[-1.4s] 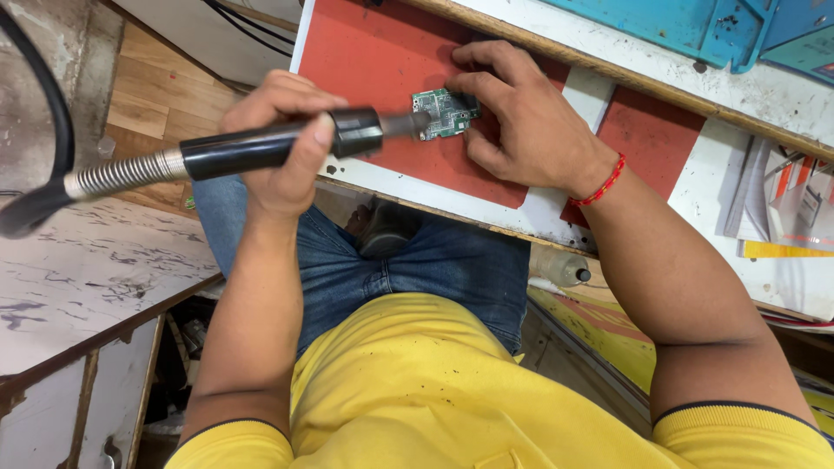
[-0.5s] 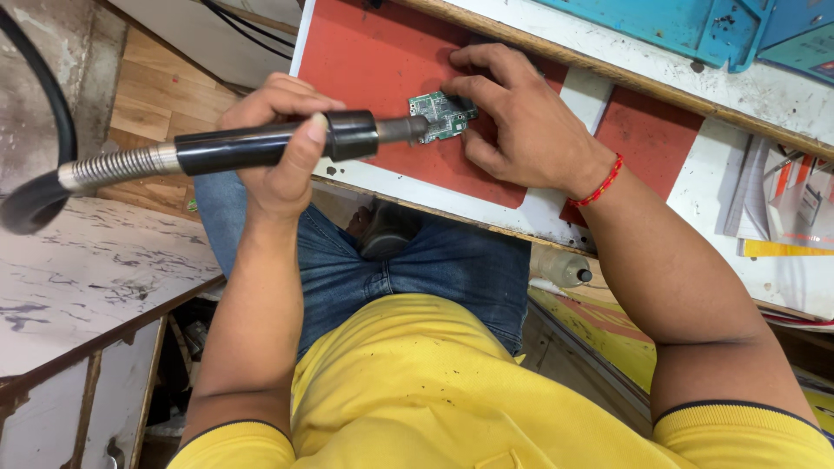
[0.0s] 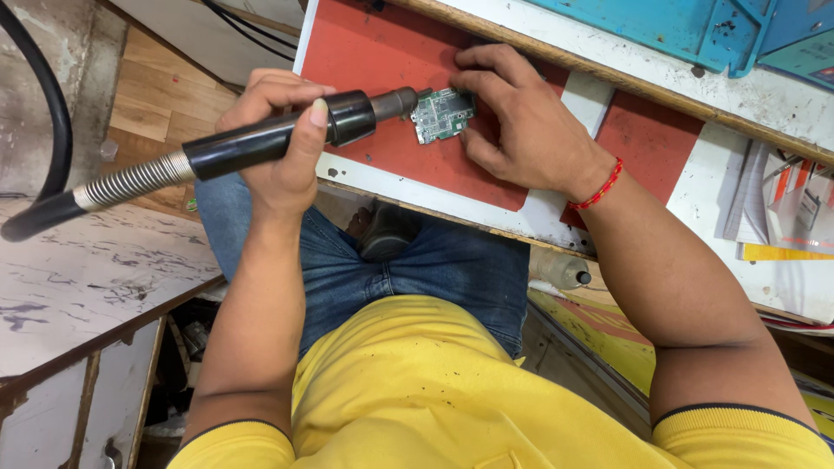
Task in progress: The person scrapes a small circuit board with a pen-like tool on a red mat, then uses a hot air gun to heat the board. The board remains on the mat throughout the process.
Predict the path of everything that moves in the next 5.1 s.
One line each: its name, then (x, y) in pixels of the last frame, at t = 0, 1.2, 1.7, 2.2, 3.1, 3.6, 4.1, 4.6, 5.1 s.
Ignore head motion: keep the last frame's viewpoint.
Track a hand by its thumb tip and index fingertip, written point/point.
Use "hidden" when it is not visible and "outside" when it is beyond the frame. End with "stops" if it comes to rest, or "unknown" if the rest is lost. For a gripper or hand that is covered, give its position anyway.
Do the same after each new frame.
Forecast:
black hot air gun: (261, 142) (274, 157) (265, 146) (271, 147) (274, 154) (277, 159) (267, 156) (272, 151) (263, 144)
left hand: (323, 116)/(321, 107) (343, 129)/(335, 110) (330, 118)/(323, 101) (340, 122)/(332, 108) (339, 131)/(332, 117) (340, 131)/(333, 115) (329, 121)/(324, 109) (339, 121)/(329, 106) (326, 116)/(323, 104)

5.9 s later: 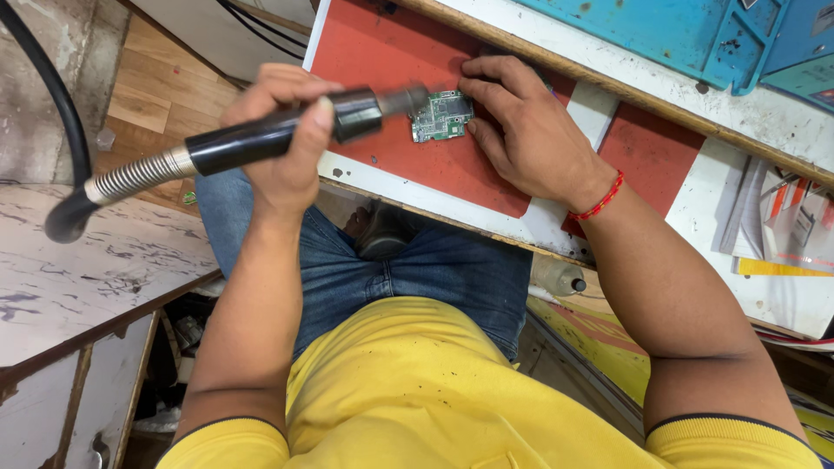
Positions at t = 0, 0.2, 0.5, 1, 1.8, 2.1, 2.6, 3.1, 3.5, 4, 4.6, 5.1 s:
black hot air gun: (263, 138) (261, 137) (275, 147) (279, 152) (267, 142) (270, 151) (273, 151) (275, 138) (282, 149) (282, 145) (281, 153) (287, 154)
left hand: (333, 117)/(328, 106) (330, 111)/(327, 101) (345, 128)/(338, 111) (345, 121)/(338, 111) (337, 117)/(330, 107) (337, 122)/(331, 107) (338, 120)/(330, 109) (343, 113)/(338, 104) (343, 117)/(334, 105) (348, 116)/(337, 103) (345, 122)/(335, 106) (356, 127)/(342, 111)

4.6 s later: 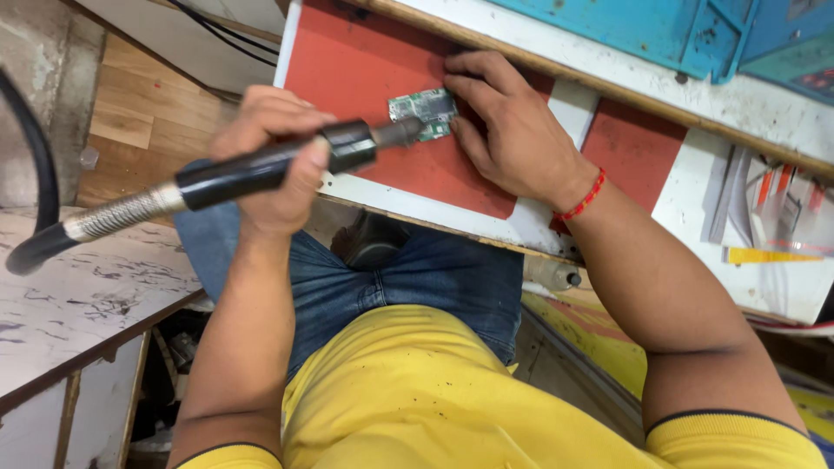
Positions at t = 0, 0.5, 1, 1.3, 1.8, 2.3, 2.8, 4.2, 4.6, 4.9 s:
left hand: (319, 134)/(308, 118) (331, 138)/(316, 122) (333, 147)/(323, 126) (329, 145)/(318, 124) (329, 145)/(319, 121) (329, 135)/(318, 119) (326, 136)/(315, 121) (326, 147)/(315, 131) (321, 136)/(310, 124) (328, 147)/(317, 133)

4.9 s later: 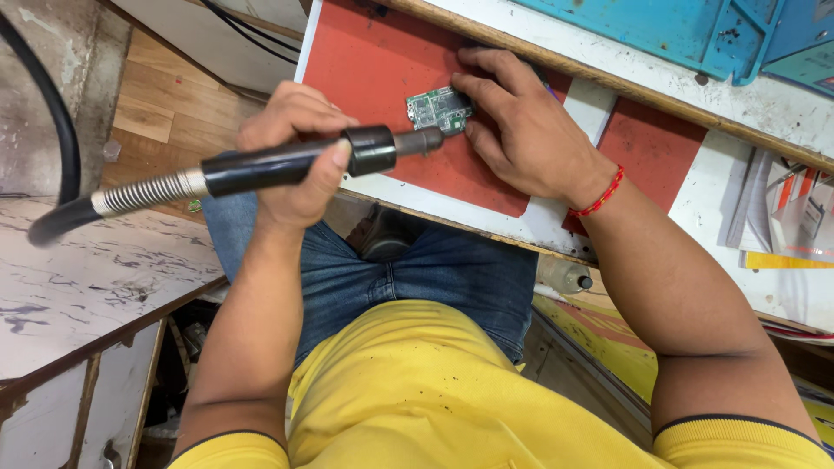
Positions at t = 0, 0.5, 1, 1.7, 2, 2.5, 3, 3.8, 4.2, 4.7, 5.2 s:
black hot air gun: (279, 163) (286, 163) (272, 148) (283, 151) (286, 155) (265, 153) (263, 150) (275, 167) stops
small green circuit board: (439, 111) (436, 117) (436, 120) (435, 120) (435, 120) (442, 112) (451, 103) (456, 105) (455, 110) stops
left hand: (347, 140)/(337, 126) (351, 132)/(335, 118) (340, 121)/(328, 105) (352, 131)/(341, 114) (359, 135)/(344, 118) (328, 121)/(316, 107) (327, 123)/(320, 114) (339, 133)/(328, 123) (346, 136)/(334, 123) (341, 129)/(330, 119) (339, 132)/(327, 119)

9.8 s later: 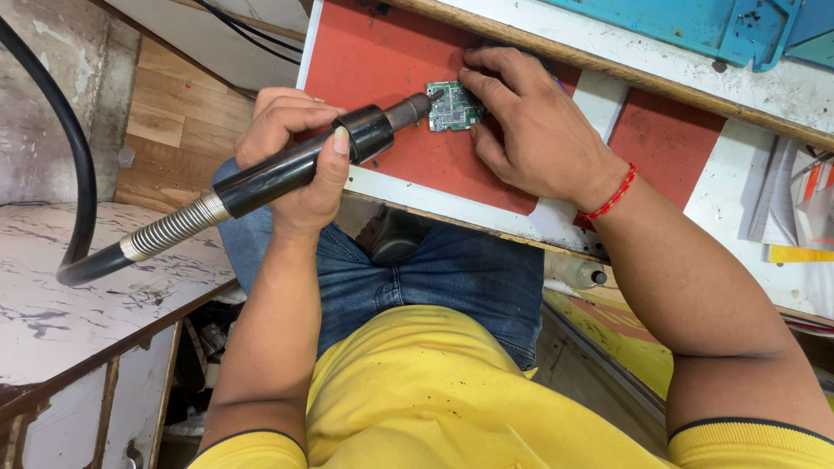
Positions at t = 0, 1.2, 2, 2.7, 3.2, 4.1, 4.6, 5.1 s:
small green circuit board: hidden (452, 101) (453, 105) (443, 112) stops
left hand: (347, 132)/(331, 120) (337, 134)/(327, 120) (350, 142)/(335, 126) (350, 138)/(335, 125) (356, 140)/(339, 124) (353, 133)/(335, 119) (351, 135)/(337, 120) (360, 143)/(342, 121)

